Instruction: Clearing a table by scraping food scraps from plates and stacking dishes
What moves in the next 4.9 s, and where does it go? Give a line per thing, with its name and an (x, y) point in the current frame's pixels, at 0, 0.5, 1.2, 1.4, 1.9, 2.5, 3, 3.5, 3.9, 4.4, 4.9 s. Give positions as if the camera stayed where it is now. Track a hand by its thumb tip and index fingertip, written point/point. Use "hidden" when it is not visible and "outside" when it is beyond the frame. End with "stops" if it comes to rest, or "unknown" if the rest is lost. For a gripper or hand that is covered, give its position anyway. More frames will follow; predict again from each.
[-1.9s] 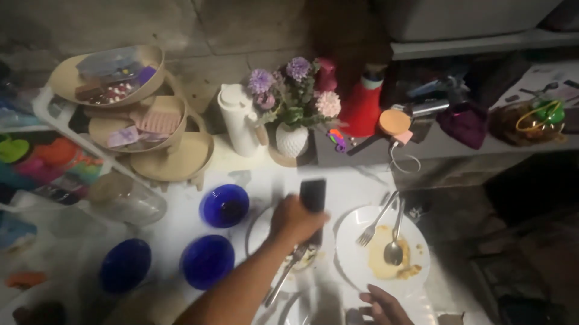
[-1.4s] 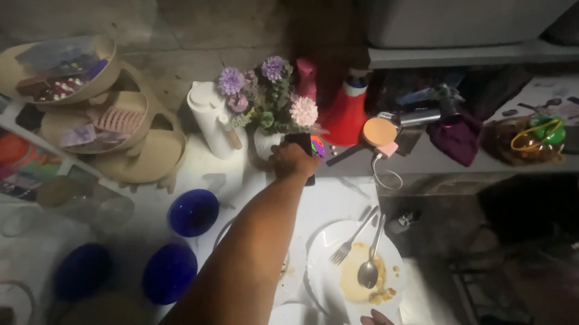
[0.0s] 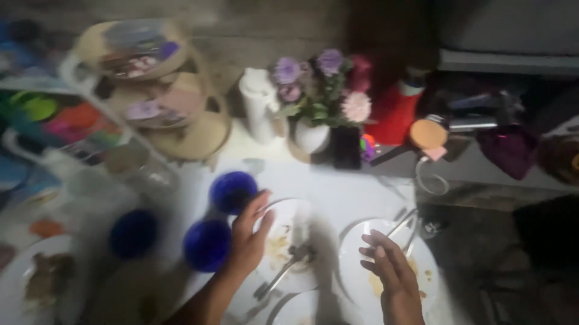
white scalloped plate: (308, 312) (308, 312) (308, 312) (308, 312) (308, 312) outside outside outside outside outside outside
metal spoon: outside outside outside outside outside outside outside (7, 300) outside outside outside
left hand: (272, 212)/(269, 194) (94, 301)/(115, 277) outside outside outside outside outside outside outside outside outside
right hand: (380, 249)/(369, 235) (279, 318)/(279, 296) outside outside outside outside outside (15, 313)/(31, 319) outside outside outside

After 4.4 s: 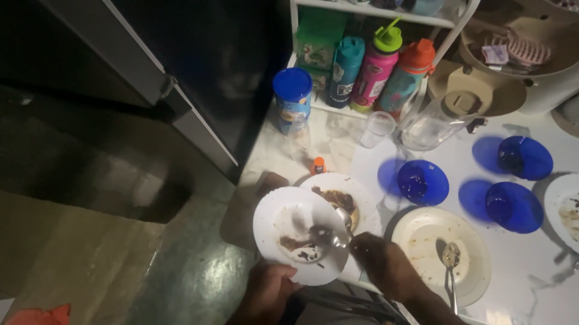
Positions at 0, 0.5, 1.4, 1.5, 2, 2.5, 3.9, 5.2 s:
white scalloped plate: (300, 236) (301, 239) (310, 234) (309, 233) (313, 232) (316, 239) (312, 235) (318, 242)
metal spoon: (340, 241) (332, 253) (336, 240) (336, 233) (344, 222) (340, 219) (329, 221) (328, 218)
left hand: (293, 271)/(296, 263) (302, 271)/(299, 259) (300, 267)/(310, 245) (299, 265)/(306, 239) (300, 268)/(309, 246) (297, 268)/(305, 251) (295, 260)/(301, 229) (299, 265)/(304, 232)
right hand: (356, 247)/(355, 258) (339, 262)/(339, 269) (345, 236)/(341, 247) (344, 233)/(342, 243) (354, 229)/(351, 237) (354, 229)/(346, 236) (345, 233)/(341, 239) (336, 225)/(333, 237)

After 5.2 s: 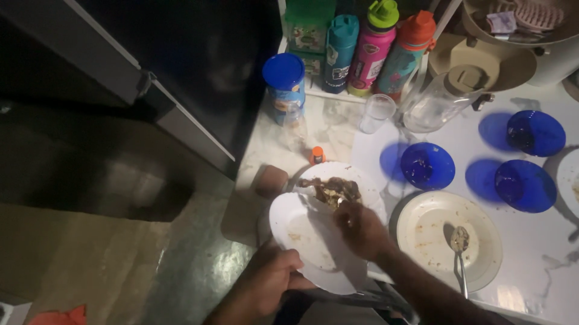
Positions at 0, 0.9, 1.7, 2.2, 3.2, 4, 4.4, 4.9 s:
white scalloped plate: (317, 243) (308, 232) (307, 234) (304, 227) (287, 226) (285, 219) (280, 223) (279, 233)
metal spoon: (329, 210) (333, 255) (347, 206) (345, 214) (353, 210) (343, 207) (349, 202) (346, 202)
left hand: (300, 264)/(304, 228) (295, 259)/(300, 222) (293, 260)/(295, 227) (290, 255)/(288, 216) (272, 255)/(274, 220) (275, 244)/(280, 224) (269, 252)/(268, 216) (267, 261)/(272, 230)
right hand: (338, 217)/(335, 230) (340, 249)/(347, 254) (351, 213)/(350, 223) (349, 218)/(348, 228) (361, 215)/(364, 223) (351, 214)/(353, 221) (349, 204)/(365, 225) (335, 206)/(356, 217)

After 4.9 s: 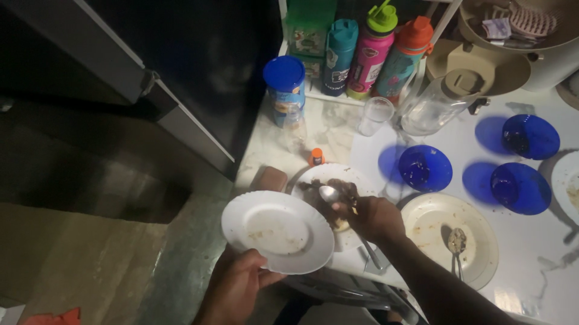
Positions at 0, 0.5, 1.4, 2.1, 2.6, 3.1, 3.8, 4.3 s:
white scalloped plate: (278, 232) (276, 233) (279, 231) (269, 229) (290, 226) (432, 241) (575, 291) (556, 285)
metal spoon: (344, 202) (342, 211) (341, 209) (338, 207) (347, 201) (487, 231) outside outside
left hand: (266, 259)/(271, 229) (264, 262)/(267, 225) (266, 258)/(274, 228) (265, 259)/(263, 221) (272, 260)/(273, 224) (398, 245)/(401, 224) (548, 288)/(525, 247) (532, 288)/(505, 252)
right hand: (333, 205)/(354, 217) (336, 211)/(355, 228) (340, 212)/(358, 225) (328, 205)/(335, 222) (351, 214)/(353, 222) (488, 255)/(491, 262) outside outside

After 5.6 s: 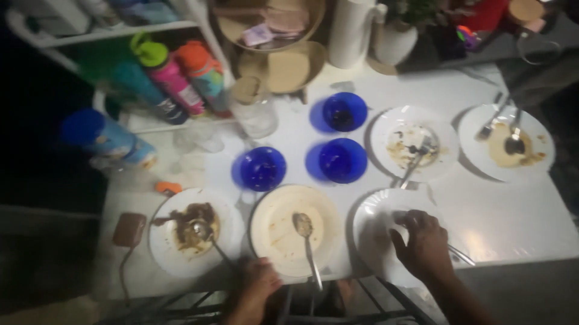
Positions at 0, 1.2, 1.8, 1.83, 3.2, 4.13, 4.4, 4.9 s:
metal spoon: (430, 235) (234, 235) (178, 246) (177, 247) (198, 231) (186, 245) (202, 226) (201, 232)
metal spoon with rice residue: (308, 248) (190, 252) (167, 250) (169, 250) (169, 253) (174, 262) (166, 258) (179, 258)
left hand: (272, 264)/(264, 268) (182, 271)/(180, 278) (147, 264)/(156, 267) (150, 264)/(157, 264) (154, 266)/(154, 274) (153, 273)/(153, 285) (143, 270)/(140, 285) (154, 264)/(148, 286)
right hand: (401, 232)/(402, 218) (247, 240)/(239, 236) (177, 251)/(181, 258) (178, 250)/(183, 259) (208, 234)/(204, 236) (188, 248)/(182, 248) (209, 230)/(207, 230) (204, 228)/(208, 234)

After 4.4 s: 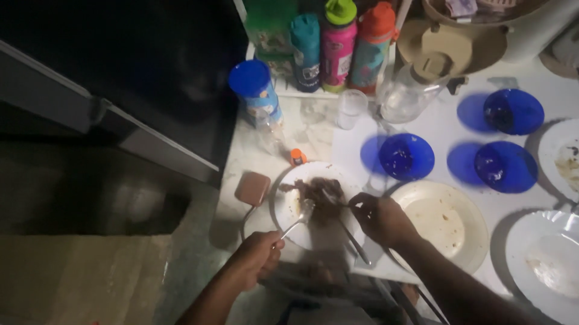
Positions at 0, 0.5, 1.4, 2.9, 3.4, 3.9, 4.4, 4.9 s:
metal spoon: (344, 204) (344, 210) (341, 213) (331, 225) (343, 213) (347, 223) (337, 211) (338, 217)
metal spoon with rice residue: (293, 226) (296, 227) (284, 227) (292, 223) (294, 227) (283, 222) (310, 233) (287, 214)
left hand: (280, 233)/(278, 247) (283, 229)/(272, 248) (279, 231)/(270, 242) (281, 232)/(279, 243) (286, 241)/(282, 248) (277, 230)/(274, 239) (302, 239)/(296, 247) (281, 228)/(276, 238)
right hand: (354, 210)/(348, 209) (352, 207)/(348, 213) (349, 210)/(352, 227) (332, 227)/(327, 232) (349, 221)/(351, 234) (364, 233)/(367, 252) (342, 215)/(346, 233) (348, 228)/(342, 227)

